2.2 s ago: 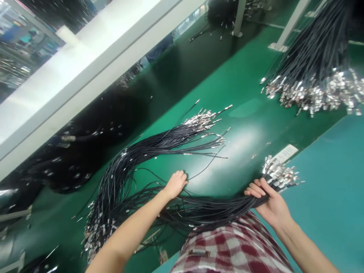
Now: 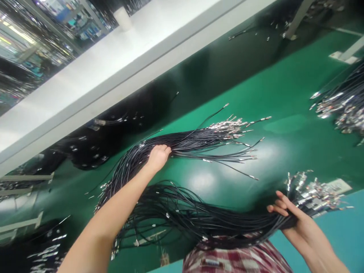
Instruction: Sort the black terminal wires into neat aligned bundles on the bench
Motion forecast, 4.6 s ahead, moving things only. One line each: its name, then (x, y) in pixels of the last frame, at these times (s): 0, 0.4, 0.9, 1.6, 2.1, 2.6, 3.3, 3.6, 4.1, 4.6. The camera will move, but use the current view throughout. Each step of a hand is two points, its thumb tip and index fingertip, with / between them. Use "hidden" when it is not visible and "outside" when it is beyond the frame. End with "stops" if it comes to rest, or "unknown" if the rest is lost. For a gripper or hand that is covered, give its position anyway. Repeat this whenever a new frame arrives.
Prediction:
gathered bundle of black terminal wires: (210, 223) (216, 226) (224, 228) (223, 228) (223, 226) (222, 227) (204, 218) (220, 229) (214, 224) (226, 230)
few black terminal wires: (168, 152) (191, 188) (232, 191) (262, 214) hidden hidden hidden hidden hidden hidden
few black terminal wires: hidden hidden hidden hidden hidden hidden hidden hidden (179, 153) (204, 185)
left hand: (170, 152)/(170, 154) (192, 192)/(192, 186) (245, 184)/(241, 185) (290, 215)/(276, 212) (301, 202)/(289, 202) (286, 216)/(288, 224) (234, 212)/(238, 210) (225, 210)/(226, 208) (181, 157)/(183, 156) (231, 194)/(233, 182)
right hand: (281, 198)/(277, 193) (289, 202)/(292, 211) (292, 203)/(286, 202) (291, 205)/(287, 208) (273, 202)/(278, 208) (295, 210)/(286, 212) (280, 190)/(273, 191) (282, 199)/(278, 197) (281, 197)/(287, 208) (299, 212)/(297, 222)

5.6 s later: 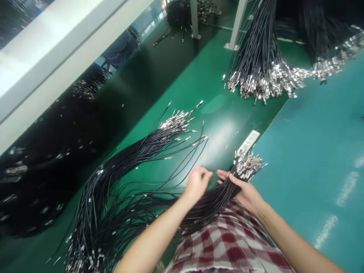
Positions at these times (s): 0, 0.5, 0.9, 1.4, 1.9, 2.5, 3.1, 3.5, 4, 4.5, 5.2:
gathered bundle of black terminal wires: (191, 215) (190, 210) (177, 211) (176, 210) (176, 211) (180, 211) (183, 215) (182, 210) (181, 209) (189, 209) (189, 208)
few black terminal wires: (171, 186) (196, 176) (202, 187) (202, 186) (205, 191) (212, 180) hidden hidden hidden hidden hidden
few black terminal wires: hidden hidden hidden hidden hidden hidden hidden (150, 162) (151, 173) (176, 176) (182, 164)
left hand: (209, 173)/(208, 176) (202, 172)/(202, 172) (213, 185)/(211, 185) (212, 183)/(211, 183) (212, 188)/(213, 190) (217, 174)/(218, 179) (168, 199)/(169, 204) (154, 160)/(157, 157) (154, 172)/(158, 171) (198, 180)/(198, 181) (197, 156)/(196, 153)
right hand: (228, 174)/(225, 173) (226, 167)/(224, 166) (222, 166)/(223, 169) (224, 166)/(226, 171) (225, 168)/(223, 165) (223, 170)/(219, 165) (220, 165)/(223, 168) (220, 161)/(226, 167) (221, 162)/(227, 168) (228, 168)/(233, 174) (229, 167)/(233, 174)

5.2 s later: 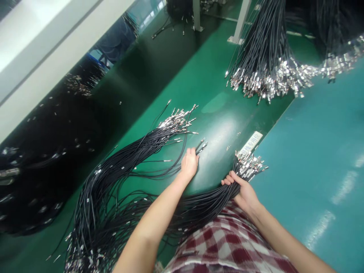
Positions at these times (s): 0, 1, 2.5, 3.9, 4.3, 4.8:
gathered bundle of black terminal wires: (188, 212) (185, 210) (195, 212) (196, 214) (194, 213) (190, 210)
few black terminal wires: (181, 165) (176, 155) (209, 171) hidden hidden hidden
left hand: (197, 157)/(196, 154) (182, 148)/(182, 147) (223, 168)/(217, 168) (219, 175)/(218, 178) (216, 185)/(214, 187) (172, 172)/(174, 174)
right hand: (230, 171)/(234, 178) (226, 168)/(231, 176) (225, 167)/(222, 167) (228, 168)/(228, 172) (224, 170)/(223, 170) (223, 170)/(223, 166)

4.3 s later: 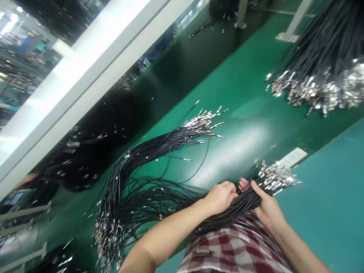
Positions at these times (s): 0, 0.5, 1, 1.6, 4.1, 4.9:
gathered bundle of black terminal wires: (208, 216) (204, 212) (209, 210) (210, 210) (200, 218) (225, 211)
few black terminal wires: hidden (193, 175) (220, 176) (220, 173) hidden hidden
left hand: (236, 195)/(233, 197) (190, 170)/(191, 173) (214, 174)/(218, 175) (223, 175)/(222, 177) (187, 206)/(187, 207) (222, 162)/(223, 158)
right hand: (248, 183)/(246, 182) (247, 182)/(247, 178) (249, 180)/(249, 178) (254, 182)/(254, 183) unknown

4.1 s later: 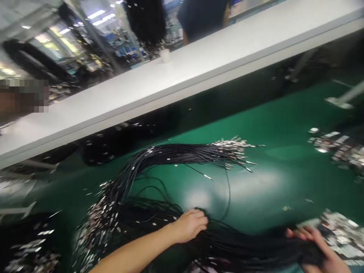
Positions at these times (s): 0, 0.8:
gathered bundle of black terminal wires: (219, 244) (257, 249)
left hand: (206, 223)/(205, 225) (251, 192)/(253, 188)

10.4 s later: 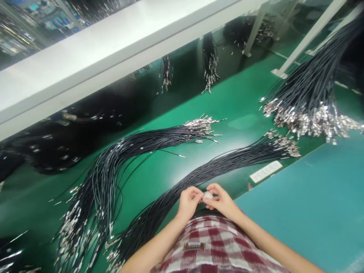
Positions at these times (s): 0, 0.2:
small white tape roll: (208, 197) (204, 191)
left hand: (204, 192)/(201, 194) (198, 181)/(196, 184)
right hand: (203, 200)/(207, 191) (201, 194)/(200, 187)

